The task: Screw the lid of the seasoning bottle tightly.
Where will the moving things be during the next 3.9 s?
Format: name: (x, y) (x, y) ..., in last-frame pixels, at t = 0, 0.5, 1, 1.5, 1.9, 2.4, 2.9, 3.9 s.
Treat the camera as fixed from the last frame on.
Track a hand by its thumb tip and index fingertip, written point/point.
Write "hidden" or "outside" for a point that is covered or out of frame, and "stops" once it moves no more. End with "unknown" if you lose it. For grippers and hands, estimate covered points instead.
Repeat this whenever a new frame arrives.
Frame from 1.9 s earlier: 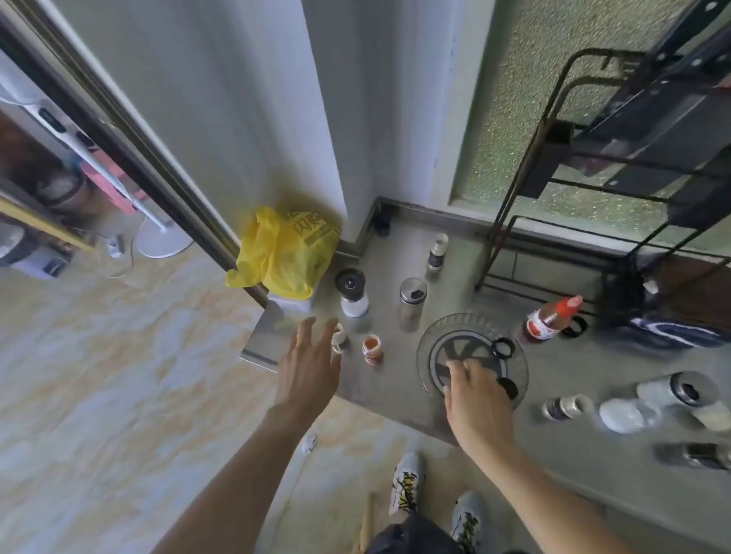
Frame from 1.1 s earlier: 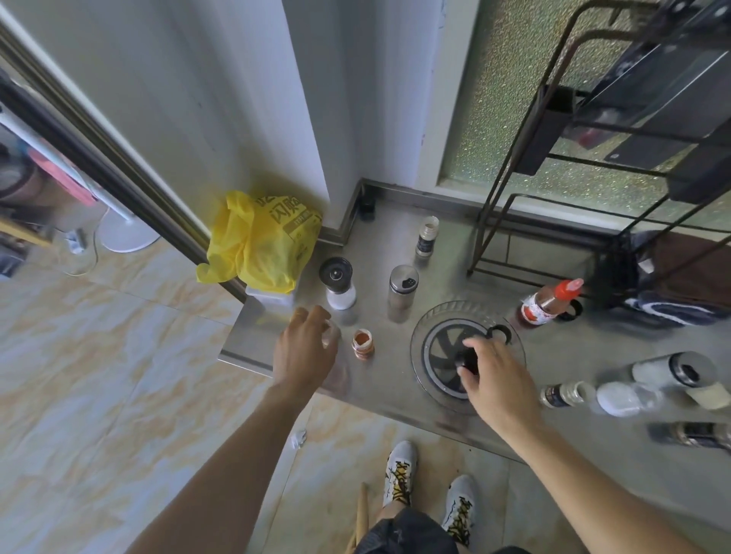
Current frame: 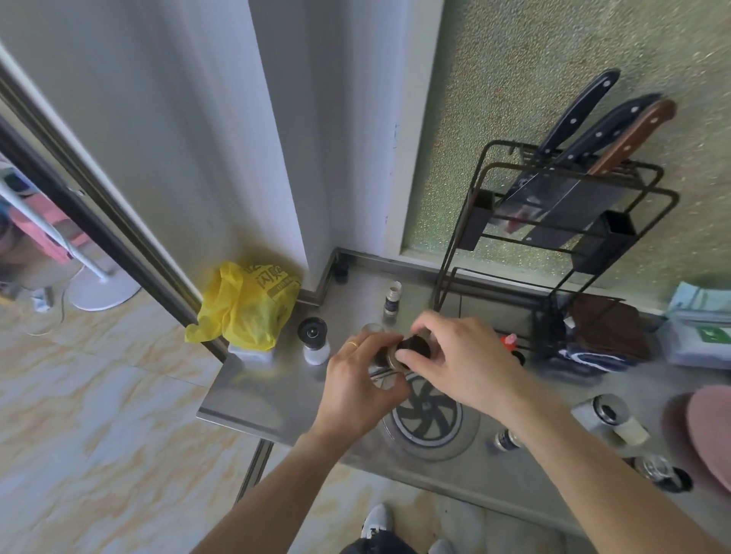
small glass spice bottle with dark label: (388, 358) (389, 360) (386, 354) (374, 356) (302, 363) (301, 402) stops
black screw lid: (413, 348) (417, 351) (411, 346) (399, 343) (307, 346) (302, 388) stops
small bottle of orange-red spice: (336, 396) (336, 396) (336, 396) (336, 396) (336, 396) (336, 396) (359, 389) (414, 374)
black screw lid: (455, 384) (455, 384) (455, 384) (455, 384) (455, 384) (455, 384) (449, 374) (431, 346)
left hand: (403, 378)/(403, 341) (409, 377)/(405, 342) (402, 371)/(401, 336) (390, 368)/(389, 335) (314, 365)/(304, 342) (310, 401)/(302, 382) (329, 412)/(341, 389) (424, 383)/(417, 363)
right hand: (397, 355)/(409, 337) (403, 365)/(410, 338) (398, 351)/(413, 333) (382, 353)/(391, 328) (387, 367)/(387, 336) (386, 405)/(391, 382) (448, 415)/(444, 390) (427, 362)/(428, 332)

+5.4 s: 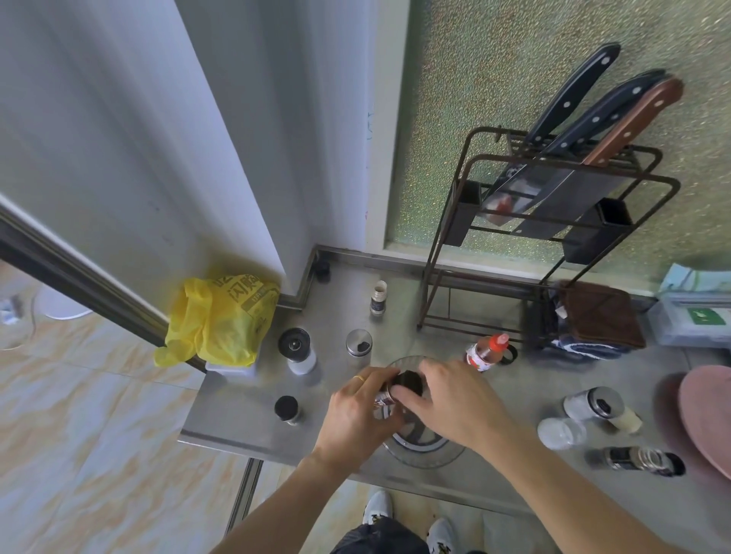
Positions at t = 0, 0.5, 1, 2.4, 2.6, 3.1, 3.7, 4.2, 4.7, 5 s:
small bottle of orange-red spice: (386, 401) (375, 410) (346, 404) (349, 410) stops
black screw lid: (408, 385) (394, 393) (350, 388) (348, 401) stops
small spice bottle with black label: (378, 297) (378, 297) (378, 297) (378, 297) (377, 298) (379, 292) (424, 285) (442, 300) (440, 357) (437, 384)
black screw lid: (322, 271) (322, 271) (322, 271) (322, 271) (331, 270) (361, 266) (422, 265) (460, 280) (469, 340) (469, 365)
left hand: (400, 410)/(399, 373) (387, 415)/(387, 383) (344, 405)/(347, 382) (326, 266)/(335, 248) (324, 264)/(328, 257) (360, 265)/(357, 248) (418, 267)/(429, 237) (470, 310)/(479, 259) (461, 370)/(457, 330) (456, 396)/(464, 358)
right hand: (393, 388)/(419, 378) (382, 402)/(392, 376) (340, 398)/(349, 375) (370, 296)/(377, 274) (374, 301)/(376, 285) (373, 293)/(377, 277) (418, 276)/(431, 220) (469, 289)/(481, 253) (475, 365)/(463, 334) (451, 383)/(468, 342)

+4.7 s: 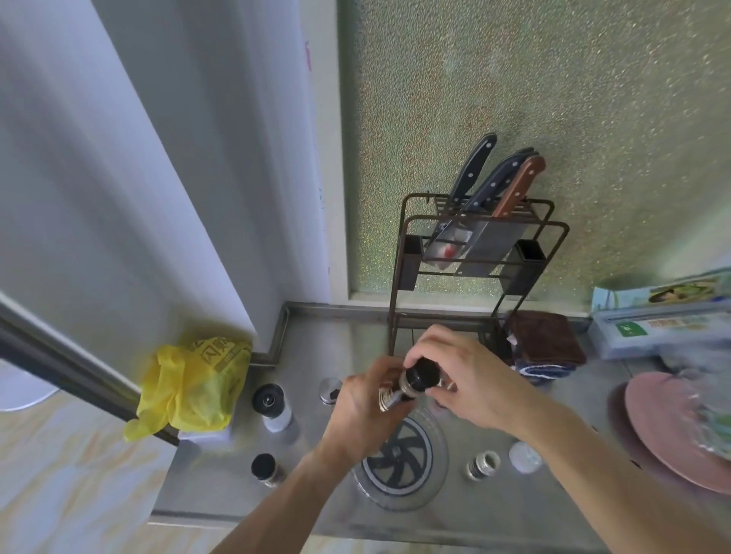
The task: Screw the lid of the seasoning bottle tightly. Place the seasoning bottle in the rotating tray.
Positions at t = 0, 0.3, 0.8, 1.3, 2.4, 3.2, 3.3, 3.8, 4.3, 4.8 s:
small spice bottle with black label: (397, 391) (398, 416) (396, 431) (396, 433) (336, 424) (308, 437) stops
black screw lid: (424, 374) (427, 396) (425, 418) (425, 419) (350, 409) (306, 426) stops
left hand: (416, 400)/(408, 364) (415, 425)/(417, 388) (409, 443)/(414, 410) (410, 447)/(415, 410) (346, 429)/(346, 399) (308, 440)/(305, 412) (314, 434)/(312, 405) (485, 468)/(472, 435) (517, 483)/(487, 440) (498, 472)/(488, 456)
right hand: (425, 392)/(410, 366) (404, 411)/(417, 373) (403, 433)/(428, 410) (403, 432)/(423, 404) (341, 422)/(346, 394) (371, 446)/(374, 419) (378, 446)/(381, 419) (519, 487)/(521, 459) (568, 485)/(568, 458) (507, 417)/(505, 395)

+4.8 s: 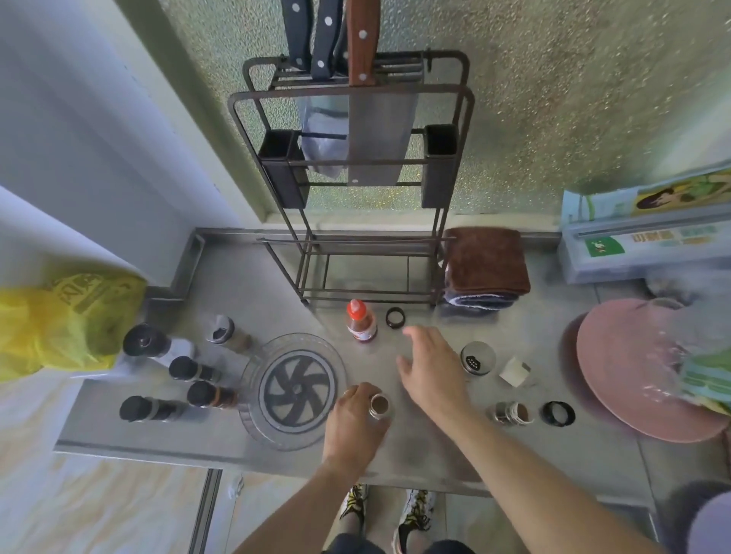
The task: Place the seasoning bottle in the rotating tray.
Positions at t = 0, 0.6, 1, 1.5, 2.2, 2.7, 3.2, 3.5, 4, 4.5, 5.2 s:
small bottle of beige spice: (377, 407) (367, 383) (362, 366) (373, 384) (361, 397) (362, 395) (360, 396) (358, 394) (357, 398) (352, 386) (368, 391)
black screw lid: (395, 318) (397, 328) (400, 339) (399, 377) (388, 391) (388, 392) (385, 395) (386, 392) (380, 395) (359, 373) (365, 383)
left hand: (386, 416)/(380, 399) (374, 387)/(367, 373) (374, 378)/(365, 355) (390, 395)/(390, 365) (378, 409)/(383, 380) (380, 406)/(385, 377) (380, 409)/(383, 380) (375, 407)/(380, 380) (373, 410)/(378, 384) (352, 389)/(367, 364) (386, 401)/(380, 357)
right hand: (402, 359)/(406, 333) (398, 325)/(392, 317) (390, 357)/(384, 328) (393, 399)/(381, 360) (360, 409)/(384, 380) (355, 399)/(397, 375) (358, 397)/(399, 372) (359, 412)/(381, 361) (359, 403)/(377, 378) (357, 384)/(363, 363) (405, 400)/(410, 372)

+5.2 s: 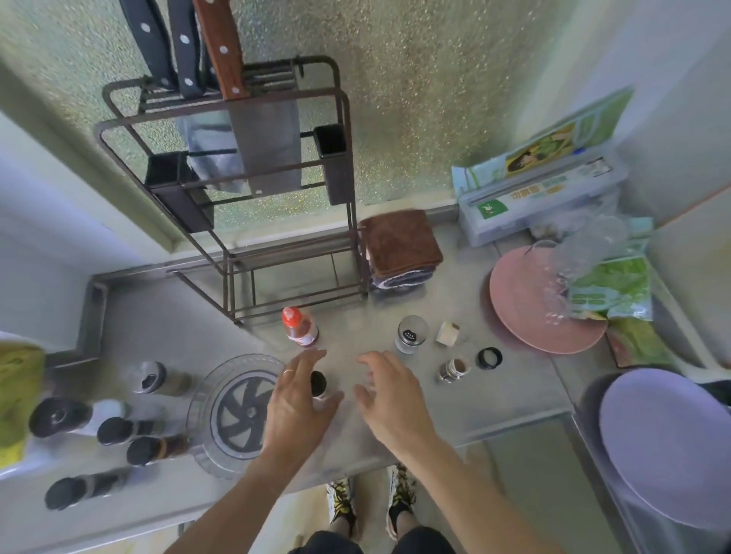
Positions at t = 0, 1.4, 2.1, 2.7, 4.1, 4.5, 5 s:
clear bottle of white seasoning: hidden (399, 373) (354, 366) (338, 380) (331, 352) (332, 361) (358, 381)
beige bottle cap: (448, 334) (449, 343) (373, 350) (353, 365) (331, 327) (343, 329) (357, 370)
left hand: (341, 394)/(325, 355) (424, 385)/(398, 354) (376, 391)/(355, 345) (350, 412)/(335, 355) (301, 347)/(332, 325) (318, 374)/(325, 334) (375, 405)/(363, 361)
right hand: (357, 387)/(356, 360) (454, 368)/(437, 332) (387, 364)/(349, 351) (353, 400)/(326, 361) (313, 367)/(310, 318) (317, 367)/(339, 320) (357, 404)/(332, 362)

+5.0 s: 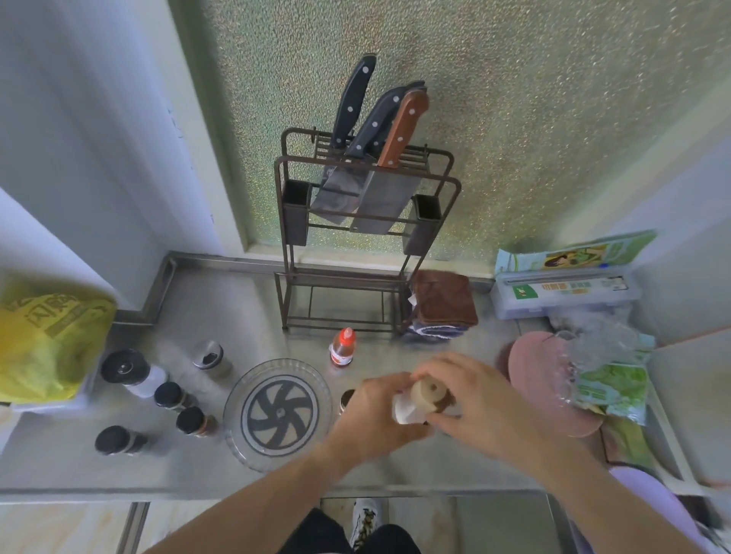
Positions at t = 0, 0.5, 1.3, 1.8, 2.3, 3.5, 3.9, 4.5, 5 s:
clear bottle of white seasoning: (408, 407) (397, 432) (388, 425) (383, 422) stops
beige bottle cap: (429, 394) (403, 415) (395, 415) stops
small bottle of brown spice: (467, 423) (467, 423) (467, 423) (467, 423) (490, 404) (344, 395) (337, 399) (343, 389) (373, 364)
black screw lid: (497, 422) (497, 422) (497, 422) (493, 420) (522, 388) (371, 377) (366, 377) (367, 374) (399, 350)
left hand: (435, 427)/(427, 389) (400, 432)/(408, 406) (452, 426)/(442, 393) (478, 440)/(475, 406) (502, 411)/(496, 394) (364, 406)/(360, 372) (360, 403)/(354, 373) (360, 399)/(358, 368) (394, 372)/(388, 353)
right hand: (428, 421)/(415, 383) (405, 444)/(399, 414) (467, 407)/(467, 389) (506, 432)/(499, 410) (520, 398)/(532, 372) (356, 410)/(357, 358) (342, 392)/(363, 356) (352, 406)/(352, 350) (381, 368)/(390, 343)

